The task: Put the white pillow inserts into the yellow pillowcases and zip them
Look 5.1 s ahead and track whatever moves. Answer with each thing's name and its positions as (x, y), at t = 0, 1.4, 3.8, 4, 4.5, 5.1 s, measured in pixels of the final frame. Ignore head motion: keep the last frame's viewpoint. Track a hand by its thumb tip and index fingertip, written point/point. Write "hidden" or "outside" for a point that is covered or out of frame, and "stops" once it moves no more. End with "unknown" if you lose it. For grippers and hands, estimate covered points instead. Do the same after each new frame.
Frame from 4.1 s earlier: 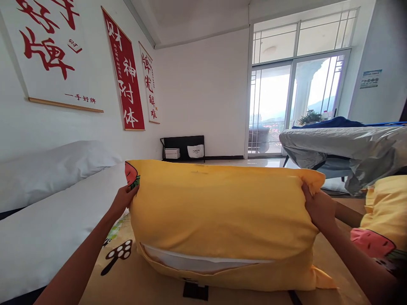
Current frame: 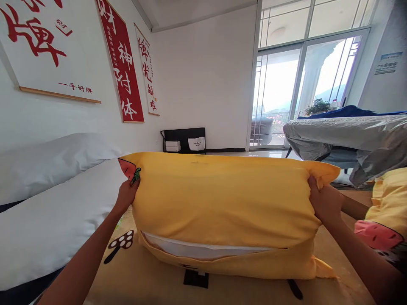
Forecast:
yellow pillowcase with white insert: (225, 213) (221, 211) (215, 227) (214, 226) (221, 229) (223, 231)
left hand: (140, 179)/(135, 188) (159, 211)/(158, 206) (143, 250)/(146, 240) (141, 252)/(142, 246) (140, 251)/(141, 250) (140, 255)/(144, 247)
right hand: (309, 177)/(309, 192) (283, 223)/(282, 230) unknown

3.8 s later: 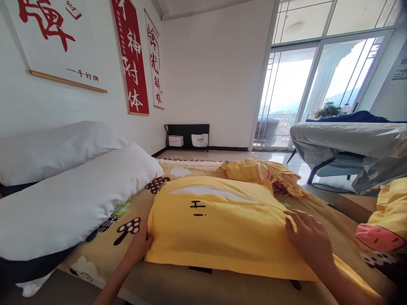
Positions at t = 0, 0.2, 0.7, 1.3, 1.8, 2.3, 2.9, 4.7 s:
yellow pillowcase with white insert: (219, 220) (220, 218) (226, 221) (229, 223) (229, 223) (229, 220) (235, 222) (219, 224)
left hand: (150, 236)/(152, 227) (148, 238)/(149, 232) (147, 237)/(148, 236) (150, 240)/(153, 233) (172, 252)/(184, 235) (196, 271)/(190, 274) (185, 258)/(192, 232) (186, 198)/(184, 203)

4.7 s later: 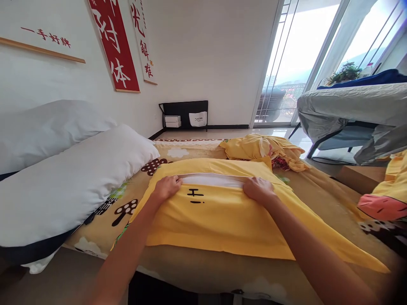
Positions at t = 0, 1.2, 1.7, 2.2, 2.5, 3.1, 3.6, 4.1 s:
yellow pillowcase with white insert: (216, 202) (222, 208) (219, 206) stops
left hand: (181, 179)/(179, 183) (205, 193)/(194, 191) (211, 210)/(213, 207) (224, 252)/(211, 240) (221, 258)/(214, 250) (222, 255)/(216, 248) (213, 240)/(208, 239) (172, 178)/(168, 188)

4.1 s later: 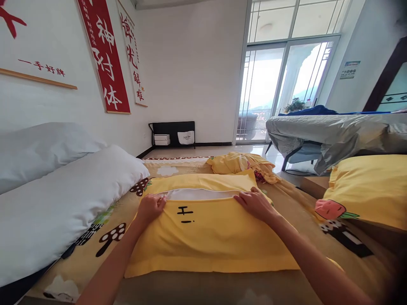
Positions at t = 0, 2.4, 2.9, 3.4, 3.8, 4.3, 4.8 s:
yellow pillowcase with white insert: (209, 219) (192, 219) (186, 219) (180, 224) (179, 228) (182, 228) (181, 222)
left hand: (164, 196)/(160, 206) (260, 207)/(262, 195) unknown
right hand: (236, 194)/(243, 203) (255, 190)/(252, 190) (250, 187)/(243, 183) (233, 182)/(226, 180) (241, 190)/(237, 188) (245, 214)/(242, 204) (229, 201)/(225, 200)

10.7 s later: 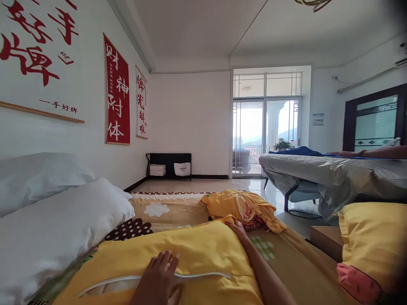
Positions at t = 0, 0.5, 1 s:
yellow pillowcase with white insert: (172, 267) (164, 276) (153, 266)
left hand: (175, 282)/(180, 259) outside (143, 301)/outside

